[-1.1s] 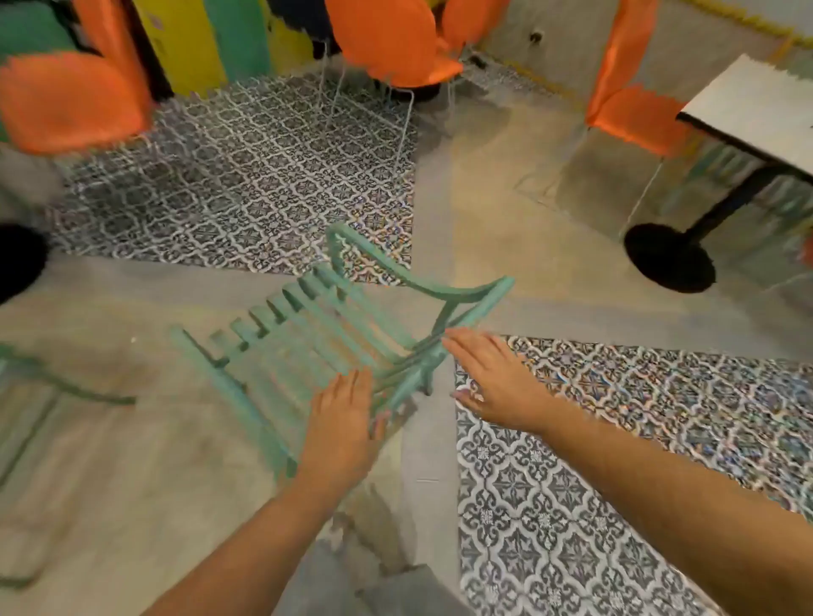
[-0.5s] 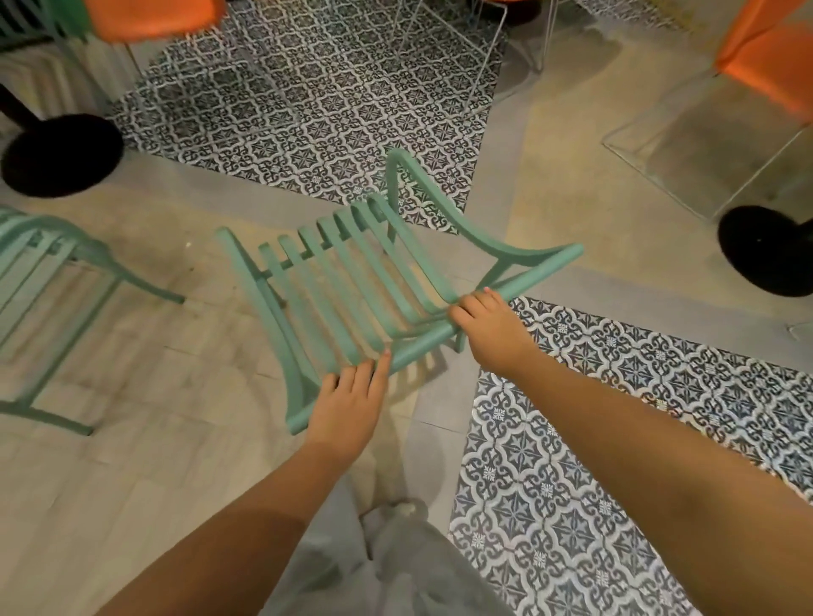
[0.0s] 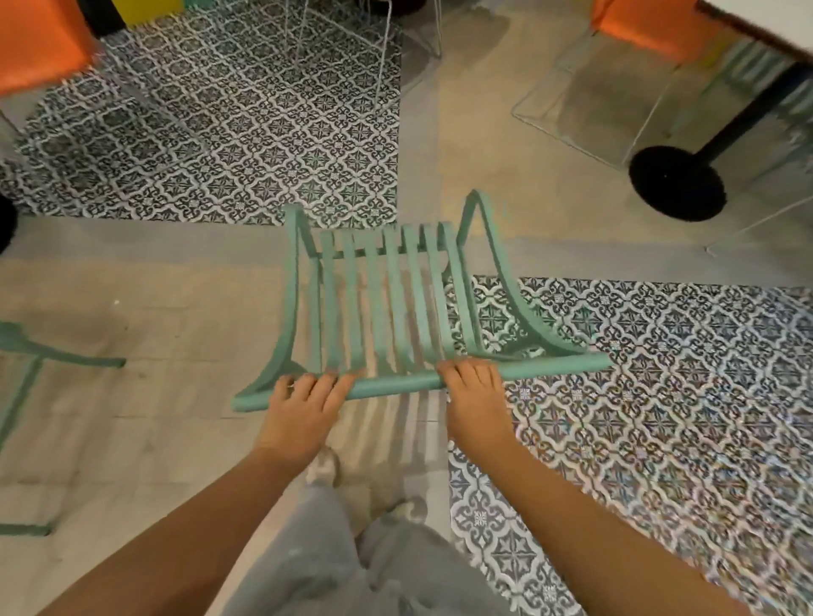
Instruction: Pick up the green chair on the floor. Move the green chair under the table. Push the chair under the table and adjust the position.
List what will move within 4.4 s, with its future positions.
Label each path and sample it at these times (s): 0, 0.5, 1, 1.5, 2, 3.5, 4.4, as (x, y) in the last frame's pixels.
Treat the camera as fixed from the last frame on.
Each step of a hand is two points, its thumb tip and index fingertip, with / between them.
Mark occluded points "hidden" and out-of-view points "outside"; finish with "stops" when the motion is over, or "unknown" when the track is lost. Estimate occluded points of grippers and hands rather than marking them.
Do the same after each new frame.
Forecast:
green slatted armchair: (387, 311) (528, 322) (570, 289) (637, 246) (709, 188) outside outside
left hand: (318, 400)/(341, 369) (421, 339)/(440, 332) (454, 273)/(472, 269) (517, 229)/(533, 220) (590, 188)/(614, 176) (762, 77)/(760, 78) (743, 74)/(765, 63)
right hand: (464, 404)/(445, 370) (530, 453)/(540, 403) (582, 428)/(607, 386) (631, 375)/(654, 327) (729, 303)/(733, 268) outside outside

